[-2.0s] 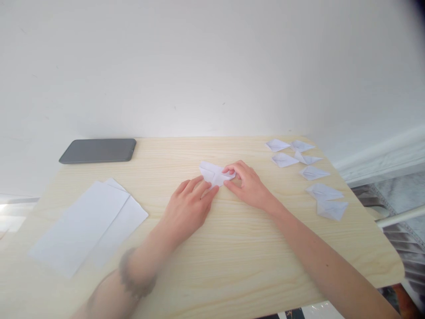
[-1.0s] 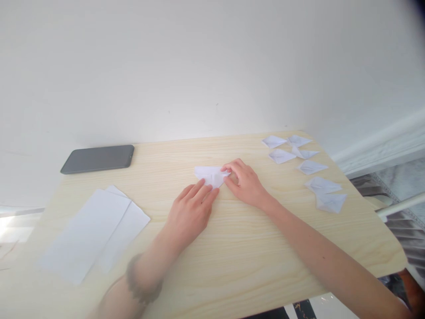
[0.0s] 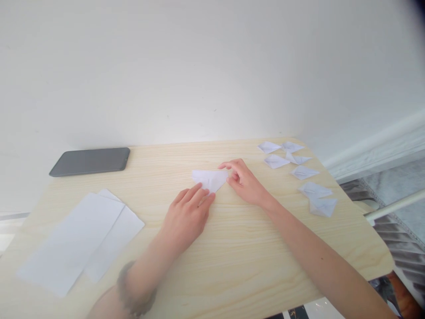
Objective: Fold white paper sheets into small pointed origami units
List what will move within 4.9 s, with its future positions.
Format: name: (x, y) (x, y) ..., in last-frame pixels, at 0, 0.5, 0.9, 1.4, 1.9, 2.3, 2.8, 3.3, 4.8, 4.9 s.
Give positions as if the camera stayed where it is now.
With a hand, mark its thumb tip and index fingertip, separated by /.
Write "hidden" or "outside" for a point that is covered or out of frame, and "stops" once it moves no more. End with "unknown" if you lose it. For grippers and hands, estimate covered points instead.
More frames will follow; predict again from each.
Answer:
folded white origami paper: (211, 179) (209, 179) (210, 180) (209, 180) (209, 180) (209, 179) (209, 180) (209, 188) stops
left hand: (206, 206)/(214, 197) (206, 206)/(215, 197) (205, 207)/(215, 197) (205, 207)/(214, 197) (206, 207)/(214, 199) (205, 207)/(214, 199) (205, 207)/(213, 200) (201, 195)/(199, 180) (202, 197)/(196, 176) (202, 197)/(197, 177)
right hand: (232, 180)/(219, 169) (226, 183)/(219, 168) (225, 185)/(217, 171) (221, 184)/(218, 170) (231, 178)/(217, 168) (216, 189)/(216, 169) (232, 175)/(220, 164) (216, 189)/(212, 179) (216, 193)/(211, 181) (216, 193)/(211, 181)

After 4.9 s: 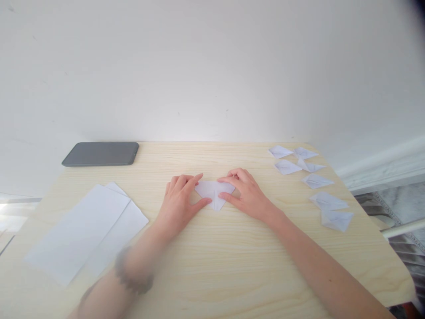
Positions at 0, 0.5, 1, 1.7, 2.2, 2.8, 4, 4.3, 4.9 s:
folded white origami paper: (215, 191) (216, 192) (216, 192) (215, 190) (214, 191) (215, 192) (215, 198) (215, 201) (230, 190)
left hand: (208, 198)/(204, 176) (209, 198)/(208, 179) (208, 199)/(212, 187) (207, 194)/(205, 192) (207, 195)/(206, 182) (206, 196)/(203, 185) (213, 200)/(213, 200) (212, 203)/(212, 203) (200, 193)/(205, 192)
right hand: (222, 195)/(218, 182) (222, 195)/(220, 186) (223, 194)/(217, 193) (225, 195)/(226, 192) (224, 196)/(222, 189) (227, 197)/(225, 191) (219, 202)/(221, 197) (220, 201)/(219, 201) (237, 190)/(238, 193)

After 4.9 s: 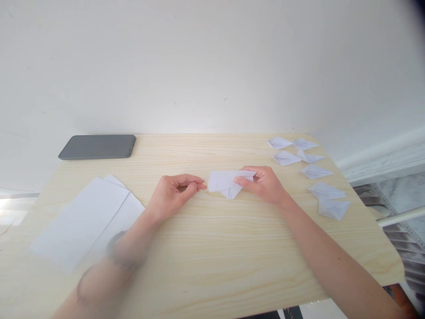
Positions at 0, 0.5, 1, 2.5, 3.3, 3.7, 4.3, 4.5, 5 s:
folded white origami paper: (228, 182) (214, 192) (212, 193) (216, 194) (215, 185) (212, 180) (213, 176) stops
left hand: (198, 185)/(203, 183) (210, 190)/(208, 196) (205, 188)/(204, 196) (205, 195)/(206, 203) (201, 184)/(201, 182) (197, 186)/(205, 184) (200, 185)/(204, 179) (199, 182)/(203, 177) (199, 179)/(202, 178)
right hand: (235, 181)/(236, 184) (222, 191)/(231, 198) (235, 192)/(224, 193) (228, 192)/(231, 198) (229, 181)/(227, 180) (229, 185)/(224, 184) (231, 178)/(221, 173) stops

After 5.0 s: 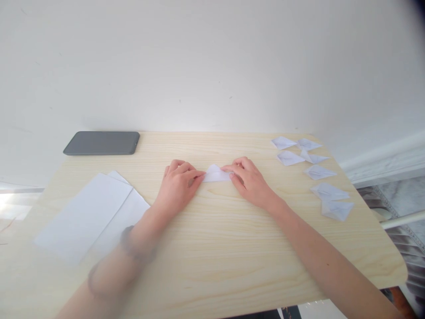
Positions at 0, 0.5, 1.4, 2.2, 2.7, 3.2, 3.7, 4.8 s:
left hand: (203, 177)/(205, 176) (202, 176)/(202, 172) (210, 185)/(214, 179) (210, 185)/(215, 182) (205, 180)/(209, 184) (197, 176)/(202, 175) (211, 187)/(216, 183) (214, 191)/(217, 171)
right hand: (234, 176)/(223, 169) (235, 180)/(213, 184) (230, 183)/(222, 178) (225, 183)/(220, 182) (230, 180)/(222, 182) (241, 174)/(236, 175) (229, 182)/(225, 182) (230, 177)/(228, 178)

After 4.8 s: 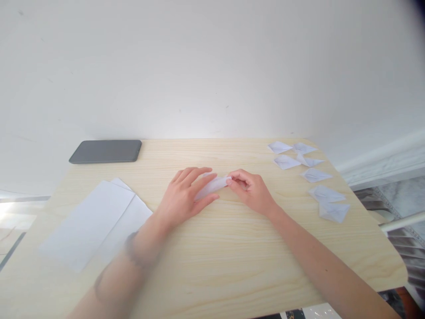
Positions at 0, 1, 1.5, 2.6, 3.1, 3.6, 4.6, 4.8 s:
folded white origami paper: (214, 185) (217, 183) (212, 184) (216, 182) (217, 181) (214, 182) (202, 202) (203, 204)
left hand: (214, 195)/(216, 177) (211, 191)/(215, 186) (211, 190)/(216, 184) (211, 192)/(217, 189) (204, 191)/(217, 187) (205, 186)/(215, 174) (212, 189)/(213, 193) (213, 190)/(214, 196)
right hand: (229, 182)/(227, 182) (229, 184)/(226, 181) (228, 187)/(221, 181) (224, 189)/(221, 189) (226, 187)/(225, 187) (229, 186)/(224, 187) (227, 196)/(216, 195) (226, 198)/(218, 197)

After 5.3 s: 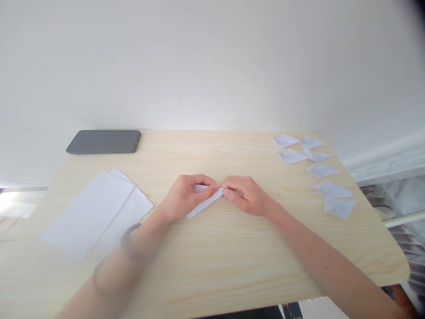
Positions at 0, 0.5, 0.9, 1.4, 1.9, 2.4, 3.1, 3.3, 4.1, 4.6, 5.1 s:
folded white origami paper: (206, 200) (207, 201) (208, 200) (222, 178) (224, 180) (222, 179) stops
left hand: (218, 189)/(216, 193) (219, 190)/(216, 194) (218, 190)/(216, 195) (216, 185)/(214, 181) (214, 182)/(207, 181) (214, 184)/(215, 178) (212, 182)/(208, 177) (213, 183)/(208, 177) (211, 182)/(213, 179) (212, 185)/(212, 182) (211, 183)/(217, 181)
right hand: (225, 192)/(225, 199) (227, 193)/(226, 202) (227, 194)/(226, 202) (235, 177)/(233, 174) (234, 184)/(234, 181) (232, 183)/(228, 180) stops

